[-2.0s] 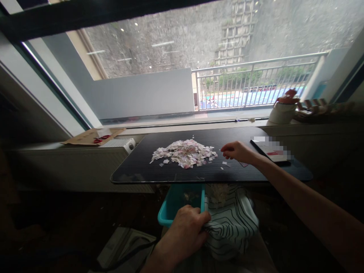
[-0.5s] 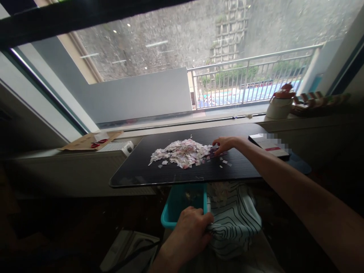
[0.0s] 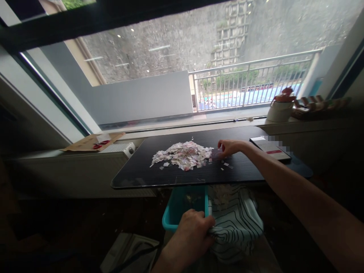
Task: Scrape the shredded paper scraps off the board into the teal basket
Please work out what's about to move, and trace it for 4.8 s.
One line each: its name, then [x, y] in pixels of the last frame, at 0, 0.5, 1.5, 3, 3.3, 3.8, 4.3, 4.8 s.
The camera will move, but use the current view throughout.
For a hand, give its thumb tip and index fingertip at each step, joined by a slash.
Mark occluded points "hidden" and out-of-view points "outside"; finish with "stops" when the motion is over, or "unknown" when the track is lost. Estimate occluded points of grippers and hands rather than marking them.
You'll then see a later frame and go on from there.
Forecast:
pink transparent protractor: [217, 154] [240, 155] [229, 173] [239, 164] [231, 164] [244, 167] [244, 172] [242, 168]
teal plastic basket: [185, 207] [196, 208] [213, 207] [205, 205] [194, 206] stops
bin lined with a striped bag: [234, 220] [251, 223] [276, 228] [262, 224] [247, 222] stops
left hand: [209, 236]/[211, 232] [226, 243]/[223, 240] [250, 252]/[240, 242] [236, 240]/[231, 233] [225, 231]/[221, 227] stops
right hand: [221, 157]/[217, 149] [246, 154]/[245, 154] [234, 171]/[232, 170] [242, 160]/[240, 160] [238, 161]/[236, 161] [250, 165]/[247, 165] [249, 168]/[246, 167] [246, 167]/[244, 167]

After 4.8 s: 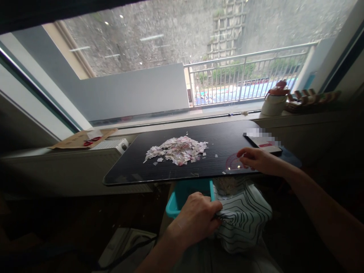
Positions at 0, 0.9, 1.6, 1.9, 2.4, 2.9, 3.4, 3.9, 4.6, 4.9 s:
pink transparent protractor: [235, 162] [219, 160] [211, 159] [209, 162] [217, 170] [216, 170] [217, 168] [205, 183] [212, 161] [199, 185]
teal plastic basket: [190, 198] [200, 198] [198, 198] [197, 199] [199, 197] [198, 198] [196, 198] [193, 195] [197, 196] [198, 197]
bin lined with a striped bag: [241, 212] [255, 212] [253, 212] [252, 212] [252, 211] [251, 211] stops
left hand: [218, 221]/[216, 217] [230, 226]/[224, 219] [229, 225]/[223, 218] [226, 224]/[221, 217] [229, 224]/[223, 217] [227, 224]/[222, 216] [226, 222]/[221, 215] [222, 220]/[219, 215] [222, 223]/[223, 217] [223, 224]/[219, 220]
right hand: [239, 161]/[237, 161] [225, 156]/[224, 155] [218, 156]/[216, 155] [216, 161]/[214, 160] [224, 168]/[221, 167] [223, 170]/[221, 170] [224, 168]/[223, 168] [217, 179]/[211, 178] [220, 162]/[215, 161] [206, 179]/[199, 181]

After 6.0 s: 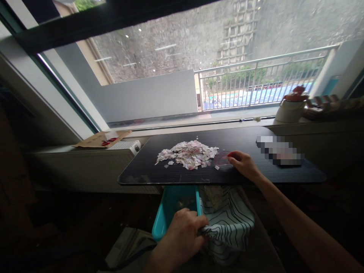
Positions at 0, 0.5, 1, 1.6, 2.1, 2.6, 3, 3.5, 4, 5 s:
pink transparent protractor: [224, 161] [229, 165] [229, 171] [218, 156] [216, 159] [220, 160] [218, 162] [216, 161] [209, 173] [213, 161]
teal plastic basket: [177, 212] [177, 210] [176, 209] [177, 210] [179, 209] [178, 209] [187, 209] [194, 206] [193, 207] [184, 207]
bin lined with a striped bag: [227, 217] [225, 218] [225, 218] [225, 218] [226, 218] [226, 218] [236, 219] [249, 222] [248, 222] [237, 222]
left hand: [206, 233]/[204, 234] [207, 229]/[205, 230] [207, 226]/[205, 229] [207, 228]/[206, 229] [208, 228]/[207, 229] [209, 228]/[208, 228] [219, 231]/[215, 231] [228, 239]/[223, 232] [226, 238]/[220, 231] [213, 235]/[212, 232]
right hand: [229, 157]/[228, 157] [235, 162]/[233, 163] [234, 164]/[231, 165] [225, 157]/[222, 156] [222, 160]/[220, 158] [226, 159]/[223, 159] [225, 160]/[223, 160] [222, 161]/[220, 160] [216, 170]/[213, 170] [221, 161]/[219, 160]

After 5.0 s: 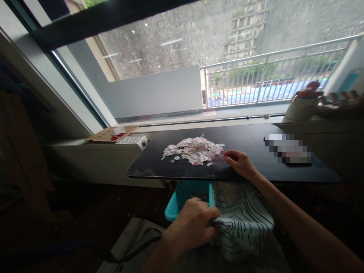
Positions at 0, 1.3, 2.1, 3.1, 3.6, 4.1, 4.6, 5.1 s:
pink transparent protractor: [218, 158] [232, 166] [213, 164] [224, 150] [228, 150] [237, 152] [233, 158] [229, 152]
teal plastic basket: [189, 201] [189, 199] [198, 199] [186, 200] stops
bin lined with a striped bag: [242, 217] [239, 215] [251, 217] [236, 216] [237, 216] stops
left hand: [217, 228]/[217, 225] [216, 225]/[213, 224] [226, 229]/[222, 223] [211, 226]/[212, 226] [214, 225]/[212, 225] unknown
right hand: [227, 157]/[225, 156] [239, 164]/[237, 166] [221, 165]/[219, 165] [229, 149]/[227, 150] [234, 151]/[233, 152] [243, 154]/[241, 155] [240, 157]/[238, 158] [237, 155]/[235, 155]

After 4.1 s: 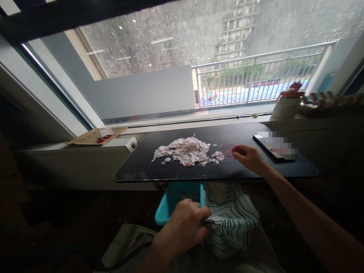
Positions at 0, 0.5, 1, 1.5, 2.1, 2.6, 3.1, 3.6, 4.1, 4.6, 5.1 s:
pink transparent protractor: [227, 152] [224, 157] [220, 152] [226, 159] [216, 160] [221, 159] [216, 160] [221, 166] [218, 169] [218, 164] [219, 163]
teal plastic basket: [179, 203] [180, 203] [180, 202] [181, 203] [180, 203] [182, 202] [198, 203] [202, 202] stops
bin lined with a striped bag: [230, 216] [231, 217] [230, 217] [231, 216] [231, 217] [232, 215] [257, 220] [264, 222] stops
right hand: [233, 154]/[232, 154] [231, 157]/[229, 157] [227, 154]/[226, 155] [232, 159]/[231, 160] [224, 159]/[223, 160] [227, 161]/[226, 162] [223, 160]/[222, 161] [228, 165]/[227, 167] [225, 167]/[224, 169] [225, 166]/[223, 168] [225, 164]/[224, 166]

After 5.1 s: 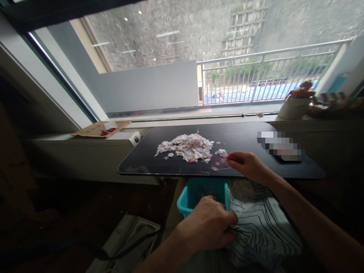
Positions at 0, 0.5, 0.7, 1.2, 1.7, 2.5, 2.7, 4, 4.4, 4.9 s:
pink transparent protractor: [222, 161] [224, 156] [223, 159] [229, 154] [224, 153] [232, 164] [229, 156] [232, 148] stops
teal plastic basket: [203, 198] [202, 199] [198, 198] [176, 197] [178, 197] [179, 196] [179, 195] [184, 196] stops
bin lined with a striped bag: [264, 220] [263, 221] [256, 218] [225, 212] [228, 213] [229, 213] [229, 211] [235, 214] stops
left hand: [233, 237]/[227, 229] [232, 236]/[226, 229] [225, 234]/[220, 227] [202, 218]/[200, 218] [204, 219]/[203, 218] [206, 216]/[204, 217] [206, 216]/[205, 217] [211, 221]/[210, 221] stops
right hand: [228, 162]/[226, 163] [229, 157]/[229, 158] [232, 158]/[230, 160] [235, 155]/[234, 157] [232, 155]/[231, 157] [238, 162]/[237, 163] [237, 159]/[235, 160] [238, 150]/[236, 150] [237, 150]/[236, 151] [233, 149]/[232, 150]

